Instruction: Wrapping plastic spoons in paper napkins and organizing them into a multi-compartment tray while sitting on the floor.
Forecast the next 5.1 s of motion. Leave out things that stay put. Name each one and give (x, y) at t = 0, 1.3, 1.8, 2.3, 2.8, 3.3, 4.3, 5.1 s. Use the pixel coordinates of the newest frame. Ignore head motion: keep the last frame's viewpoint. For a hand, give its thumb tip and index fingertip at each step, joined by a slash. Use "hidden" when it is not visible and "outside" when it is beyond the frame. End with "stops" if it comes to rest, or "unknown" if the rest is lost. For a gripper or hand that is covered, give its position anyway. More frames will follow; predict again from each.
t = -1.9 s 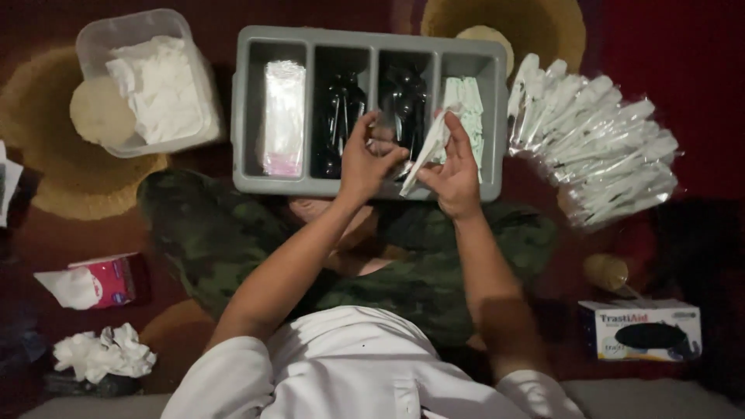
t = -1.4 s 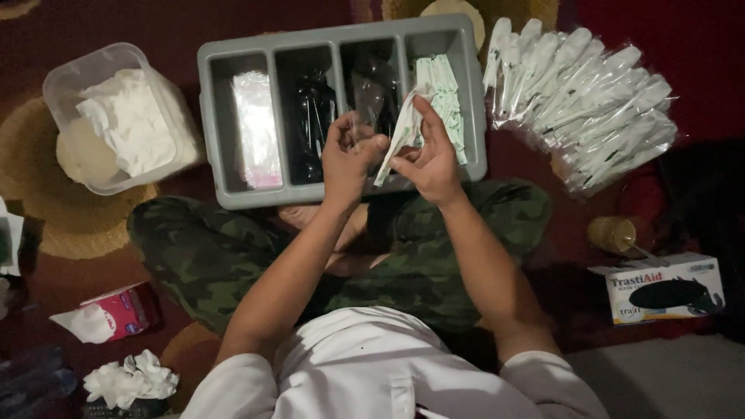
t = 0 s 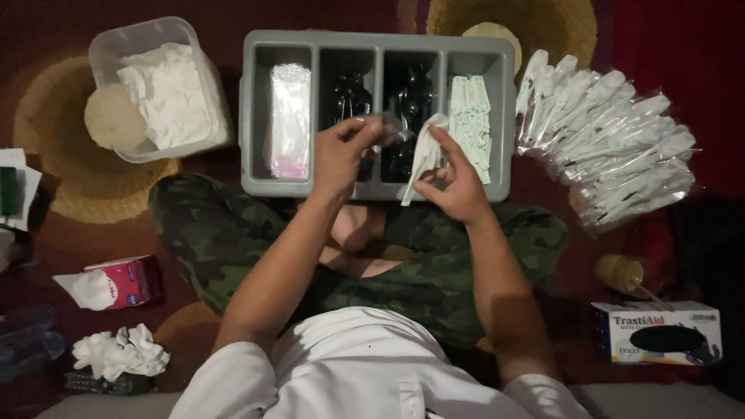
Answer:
napkin-wrapped cutlery bundle: (426, 154) (401, 164) (402, 162) (400, 151) (395, 154) (391, 153) (389, 150) (367, 129)
clear plastic sleeve: (384, 128) (378, 132) (380, 130) (380, 123) (375, 132) (372, 136) (374, 130) (346, 106)
left hand: (384, 125)/(379, 126) (386, 148)/(385, 138) (388, 151)/(386, 141) (387, 146)/(385, 134) (381, 156)/(383, 153) (377, 158)/(377, 152) (393, 163)/(386, 154) (384, 143)/(373, 144)
right hand: (416, 182)/(437, 129) (401, 195)/(418, 154) (406, 191)/(418, 146) (414, 187)/(408, 147) (415, 188)/(404, 150) (408, 189)/(405, 159) (409, 181)/(422, 149) (406, 175)/(410, 161)

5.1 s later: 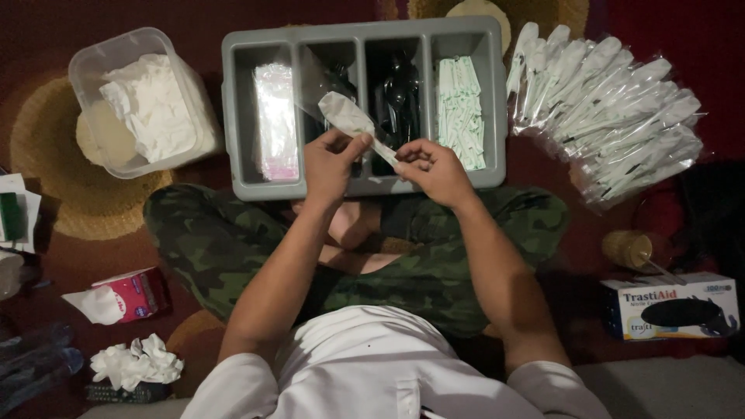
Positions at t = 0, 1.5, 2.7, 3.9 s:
napkin-wrapped cutlery bundle: (355, 125) (361, 118) (349, 100) (345, 103)
clear plastic sleeve: (332, 102) (341, 103) (339, 91) (347, 105)
left hand: (372, 137)/(363, 139) (391, 151)/(378, 146) (385, 136)/(376, 144) (381, 142)/(375, 143)
right hand: (400, 168)/(403, 152) (402, 153)/(399, 148) (399, 152)/(396, 149) (420, 151)/(411, 168)

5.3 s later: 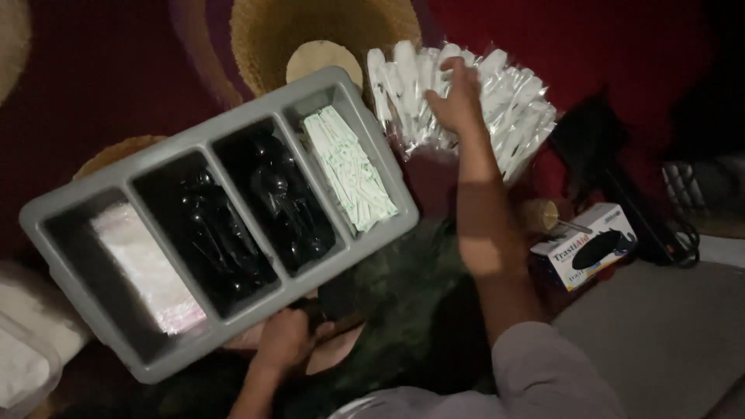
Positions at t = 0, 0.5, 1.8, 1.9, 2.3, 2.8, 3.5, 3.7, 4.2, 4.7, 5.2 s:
gray four-compartment tray: (227, 221) (217, 200) (229, 192) (233, 202) (228, 202) (240, 178) (242, 199) (235, 198) (235, 188) stops
right hand: (433, 97)/(442, 69) (349, 148)/(348, 123) (306, 141)/(312, 93) (311, 144)/(318, 99) (318, 138)/(327, 84) (354, 150)/(374, 122) (374, 176)/(395, 153) (364, 181)/(382, 144) (268, 231)/(257, 221) (268, 225)/(261, 217) (265, 222)/(259, 220)

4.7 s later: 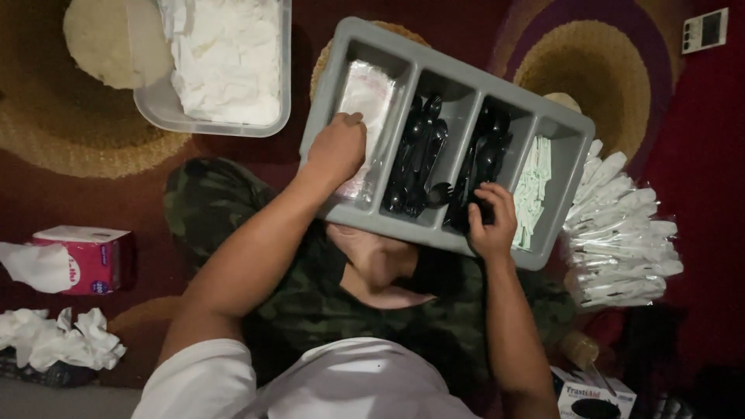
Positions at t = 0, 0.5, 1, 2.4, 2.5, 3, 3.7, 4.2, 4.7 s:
clear plastic sleeve: (365, 105) (366, 116) (398, 130) (480, 159) (480, 161) (405, 156) (359, 139) (351, 146) (351, 146)
left hand: (360, 133)/(359, 135) (363, 135)/(358, 130) (386, 158)/(396, 150) (445, 207)/(443, 181) (443, 203)/(442, 187) (403, 161)/(395, 150) (352, 167)/(337, 129) (327, 154)/(323, 142) (201, 80)/(191, 65)
right hand: (473, 202)/(476, 192) (478, 199)/(477, 194) (483, 216)/(483, 209) (460, 195)/(492, 157) (455, 200)/(487, 165) (441, 222)/(454, 213) (462, 216)/(472, 204) (440, 219)/(447, 205) (442, 215)/(447, 193)

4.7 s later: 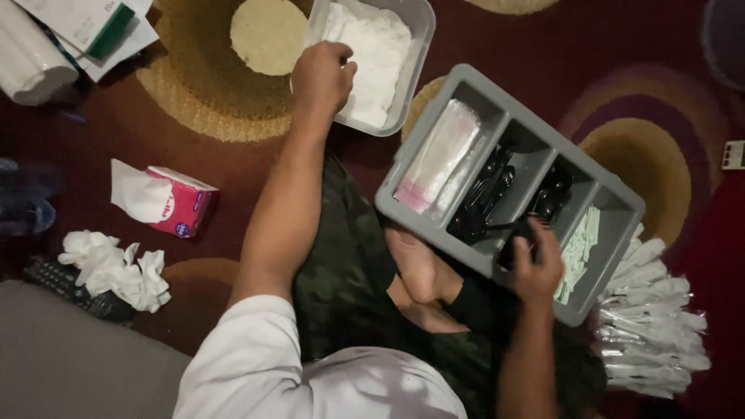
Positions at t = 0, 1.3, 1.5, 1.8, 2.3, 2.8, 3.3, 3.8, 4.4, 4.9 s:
white paper napkin: (363, 58) (432, 97) (536, 216) (573, 256) (541, 265) (516, 253) (507, 241) (509, 242) (509, 236) (502, 207)
black plastic utensil: (512, 227) (586, 245) (581, 248) (556, 280) (557, 280) (551, 273) (539, 265) (538, 268) (564, 269) (572, 260)
left hand: (351, 69)/(347, 56) (429, 82)/(423, 80) (536, 198)/(531, 185) (584, 253)/(578, 234) (545, 217)/(540, 214) (510, 250)/(511, 235) (512, 210)/(512, 204) (512, 223)/(505, 217) (513, 198)/(508, 201) (490, 172)/(490, 172)
right hand: (518, 242)/(529, 222) (562, 260)/(563, 241) (561, 266)/(571, 244) (546, 280)/(564, 261) (545, 276)/(552, 272) (535, 267)/(537, 260) (521, 261)/(526, 251) (517, 258)/(522, 256) (541, 257)/(549, 257) (557, 262)/(579, 248)

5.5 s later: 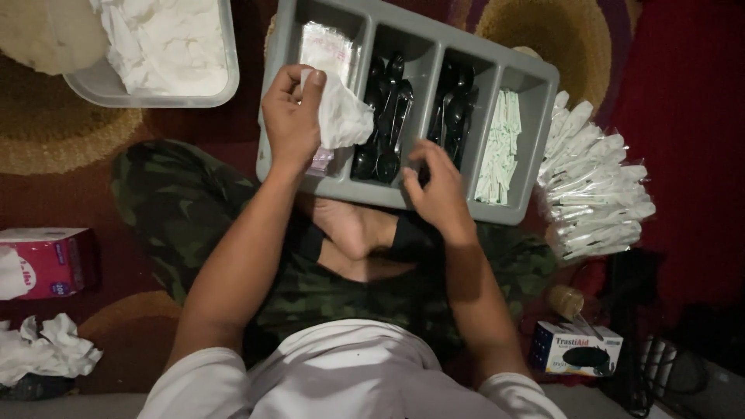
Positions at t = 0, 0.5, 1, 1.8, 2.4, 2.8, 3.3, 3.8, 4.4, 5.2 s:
white paper napkin: (341, 115) (362, 122) (382, 128) (382, 141) (400, 138) (416, 136) (391, 141) (395, 143) (394, 134) (389, 136)
left hand: (319, 77)/(320, 79) (327, 89)/(329, 87) (329, 97)/(328, 95) (358, 118)/(357, 116) (350, 116)/(353, 116) (348, 115)/(350, 116) (350, 113)/(349, 112) (354, 115)/(351, 112) (341, 111)/(340, 112) (344, 109)/(342, 108)
right hand: (408, 174)/(413, 160) (364, 231)/(368, 142) (366, 224)/(395, 152) (390, 188)/(413, 131) (425, 169)/(450, 118) (467, 154)/(485, 114) (367, 232)/(354, 199) (367, 183)/(381, 135) (463, 137)/(448, 103) (359, 195)/(372, 142)

